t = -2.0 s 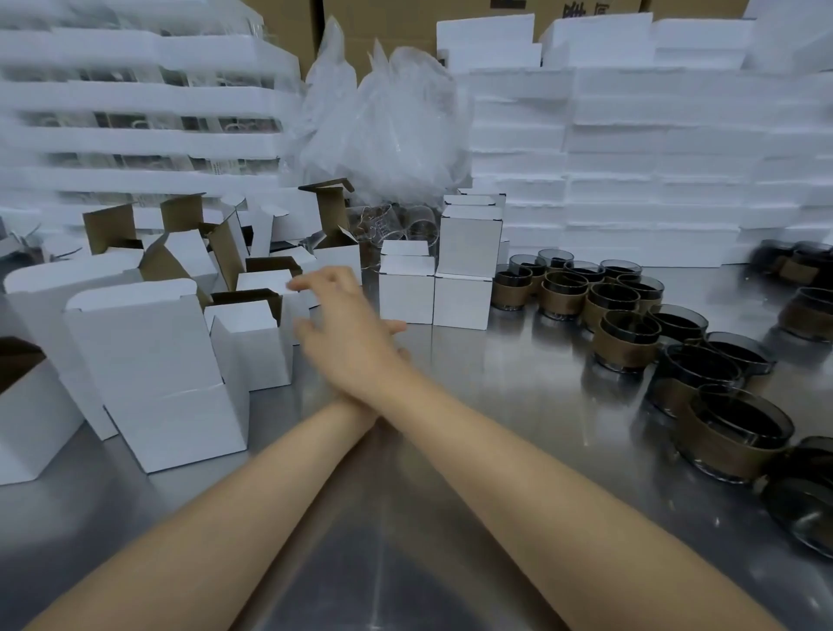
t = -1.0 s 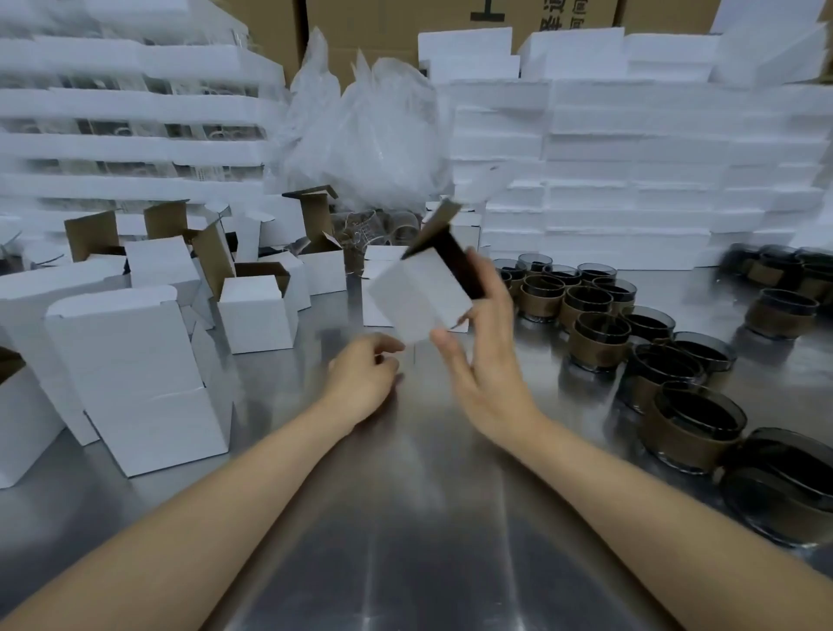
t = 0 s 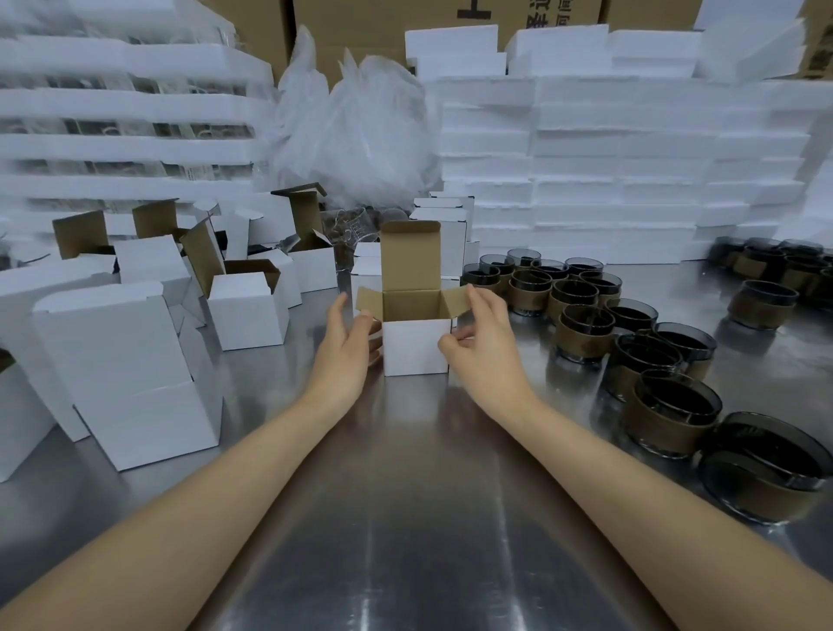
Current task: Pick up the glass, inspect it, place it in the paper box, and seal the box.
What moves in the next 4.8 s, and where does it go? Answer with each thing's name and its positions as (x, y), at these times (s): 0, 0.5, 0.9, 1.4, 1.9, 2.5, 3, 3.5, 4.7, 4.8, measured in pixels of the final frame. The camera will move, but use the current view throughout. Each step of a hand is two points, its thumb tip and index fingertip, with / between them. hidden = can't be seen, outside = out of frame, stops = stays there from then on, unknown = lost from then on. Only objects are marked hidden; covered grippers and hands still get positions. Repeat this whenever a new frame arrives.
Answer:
smoky glass with brown sleeve: (584, 333) (584, 333) (584, 333) (586, 331) (489, 332) (495, 300) (488, 298) (493, 285) stops
left hand: (365, 307)/(351, 289) (412, 332)/(399, 310) (406, 337)/(391, 306) (396, 328)/(367, 298) stops
right hand: (449, 334)/(459, 285) (432, 344)/(436, 316) (433, 343)/(433, 322) (522, 346)/(517, 287) (470, 354)/(488, 278) (467, 310)/(514, 271) (457, 313)/(508, 265) (485, 296)/(507, 285) (516, 286)/(475, 295) (514, 289)/(474, 297)

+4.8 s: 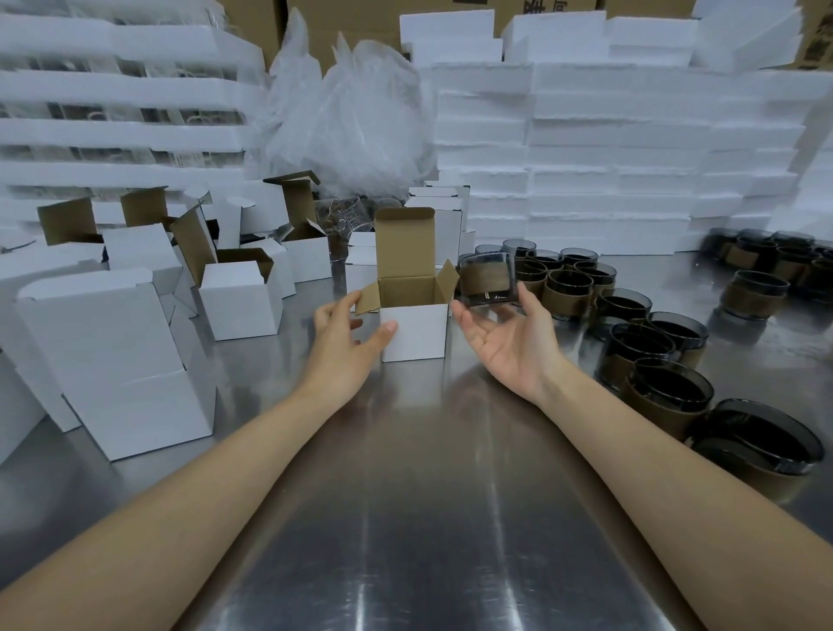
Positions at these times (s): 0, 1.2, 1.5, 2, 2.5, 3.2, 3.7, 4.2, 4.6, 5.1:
small white paper box: (413, 319) (413, 319) (412, 320) (412, 318) (411, 318) (410, 318) (418, 321) (437, 329) stops
smoky glass with brown sleeve: (487, 278) (495, 287) (490, 272) (485, 286) (489, 287) (479, 275) (484, 259) (460, 265) (440, 290) (437, 309)
left hand: (389, 314)/(358, 286) (391, 314)/(359, 283) (391, 314)/(361, 284) (390, 313)/(360, 285) (389, 313)/(359, 285) (389, 313)/(357, 285) (394, 315)/(364, 283) (412, 321)/(385, 279) (414, 325)/(387, 280) (423, 339)/(413, 285)
right hand: (509, 279)/(469, 287) (513, 280)/(465, 301) (515, 265)/(463, 284) (506, 277)/(462, 295) (507, 283)/(473, 283) (467, 294)/(502, 256) (493, 268)/(518, 239) (471, 269)/(473, 257) (462, 294)/(458, 282) (471, 293)/(467, 275)

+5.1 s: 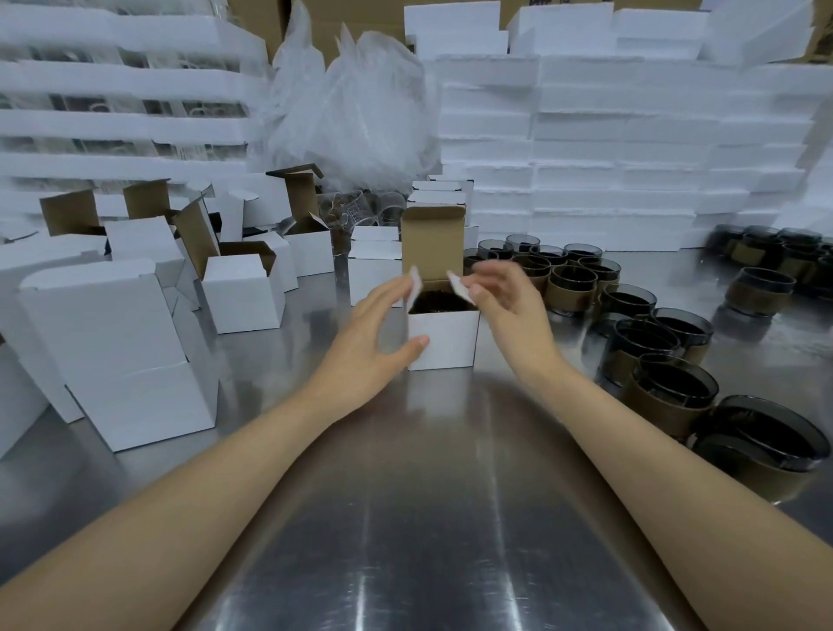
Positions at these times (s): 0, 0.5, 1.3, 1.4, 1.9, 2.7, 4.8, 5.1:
small white paper box: (441, 328) (440, 334) (428, 333) (427, 332) (416, 330) (356, 215) (375, 216) (375, 216)
small white paper box: (243, 291) (243, 291) (243, 291) (243, 291) (243, 291) (243, 291) (450, 263) (458, 262)
left hand: (426, 333)/(416, 278) (416, 307)/(426, 292) (406, 297)/(413, 285) (406, 298)/(413, 285) (385, 302)/(395, 296) (305, 271)/(294, 268) (422, 305)/(417, 334) (450, 319)/(425, 272)
right hand: (475, 287)/(471, 269) (472, 298)/(455, 269) (447, 293)/(433, 287) (449, 294)/(433, 288) (426, 328)/(421, 293) (384, 264)/(374, 193) (464, 302)/(470, 273) (461, 303)/(472, 304)

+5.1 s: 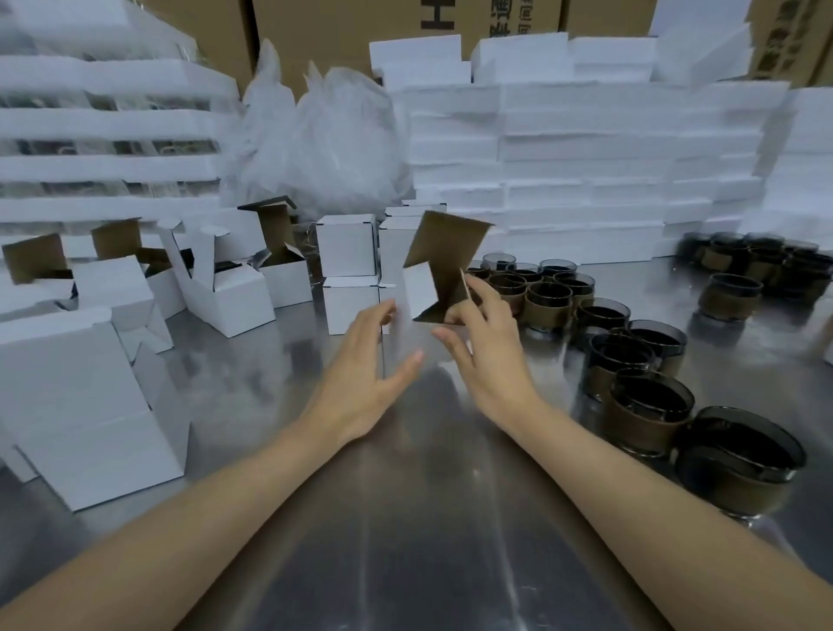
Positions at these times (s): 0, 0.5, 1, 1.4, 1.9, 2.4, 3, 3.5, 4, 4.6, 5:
small white paper box: (429, 289) (416, 351) (420, 343) (414, 340) (412, 339) (412, 338) (410, 337) (395, 339) stops
smoky glass with brown sleeve: (547, 307) (547, 307) (547, 307) (544, 307) (482, 322) (476, 324) (485, 298) (431, 292) (396, 326) (401, 318) (402, 319)
left hand: (425, 347)/(399, 300) (372, 322)/(352, 292) (412, 351)/(385, 308) (397, 342)/(368, 301) (390, 342)/(362, 302) (389, 340)/(362, 302) (386, 339)/(359, 303) (400, 343)/(366, 281) (386, 361)/(376, 287) (400, 350)/(375, 265) (407, 351)/(378, 277)
right hand: (437, 328)/(448, 328) (435, 344)/(433, 291) (453, 354)/(442, 331) (496, 336)/(512, 296) (478, 342)/(463, 287) (462, 343)/(486, 309) (467, 314)/(507, 270) (422, 316)/(460, 256) (382, 356)/(412, 268) (408, 347)/(425, 282) (418, 341)/(433, 265)

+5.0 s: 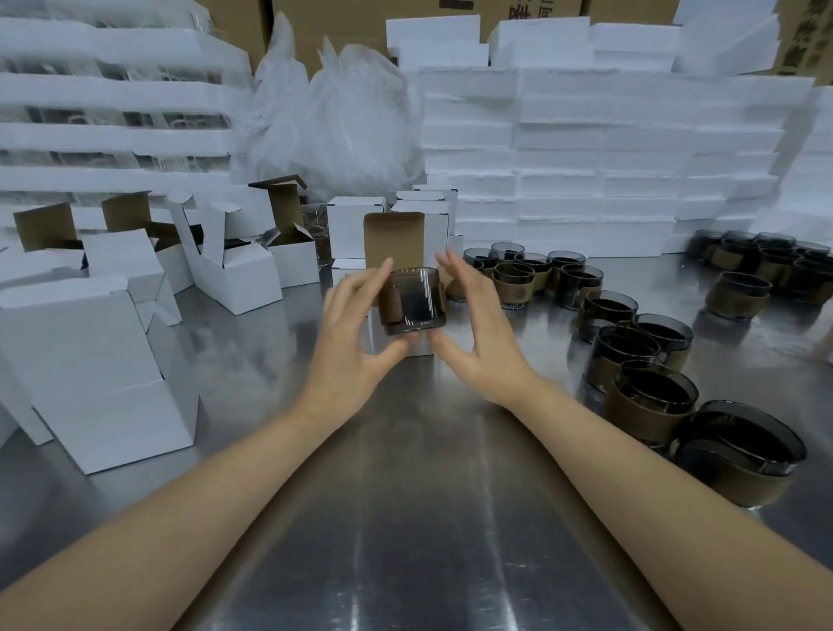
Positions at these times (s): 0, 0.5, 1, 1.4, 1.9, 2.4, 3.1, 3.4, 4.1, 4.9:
small white paper box: (398, 320) (398, 320) (398, 320) (398, 320) (398, 320) (398, 320) (398, 320) (398, 320) (416, 337) (415, 339)
smoky glass with brown sleeve: (413, 301) (420, 303) (413, 303) (414, 297) (416, 297) (415, 297) (399, 312) (400, 311) (427, 275) (412, 313)
left hand: (415, 334)/(390, 258) (426, 339)/(383, 253) (422, 341)/(389, 273) (420, 321)/(384, 259) (411, 313)/(403, 280) (423, 334)/(393, 262) (394, 351)/(397, 271) (397, 348)/(394, 268) (401, 322)/(397, 325) (400, 330)/(390, 278)
right hand: (427, 323)/(445, 249) (427, 336)/(434, 266) (419, 337)/(433, 267) (417, 328)/(435, 263) (428, 314)/(428, 274) (422, 331)/(439, 270) (403, 342)/(421, 263) (400, 339)/(418, 269) (431, 285)/(445, 262) (439, 300)/(439, 280)

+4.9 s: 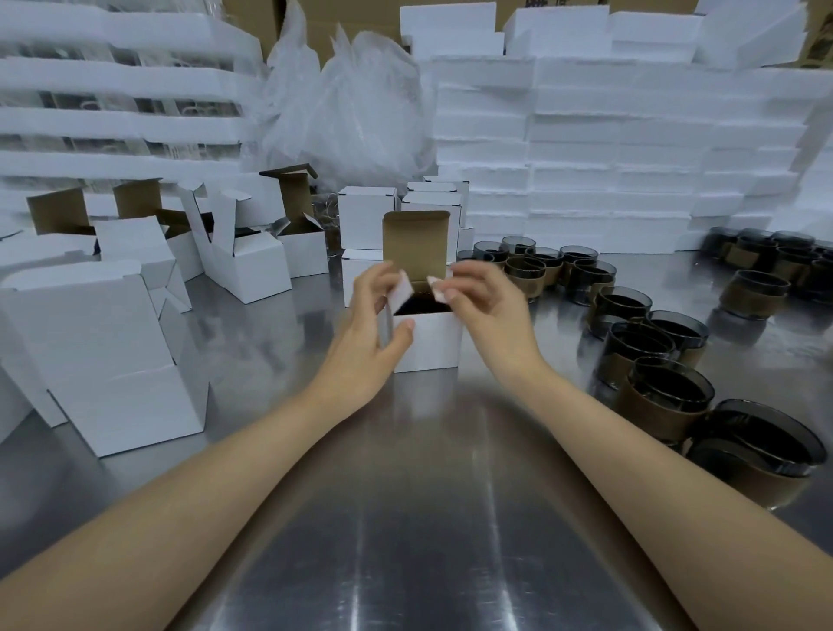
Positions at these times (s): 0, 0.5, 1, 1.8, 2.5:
small white paper box: (426, 330) (428, 333) (427, 331) (415, 326) (312, 297)
left hand: (410, 321)/(402, 268) (420, 323)/(428, 306) (416, 307)/(410, 279) (417, 328)/(398, 293) (303, 315)/(283, 269)
right hand: (450, 293)/(451, 272) (451, 303)/(458, 249) (443, 296)/(436, 282) (432, 303)/(416, 300) (411, 361)/(391, 352)

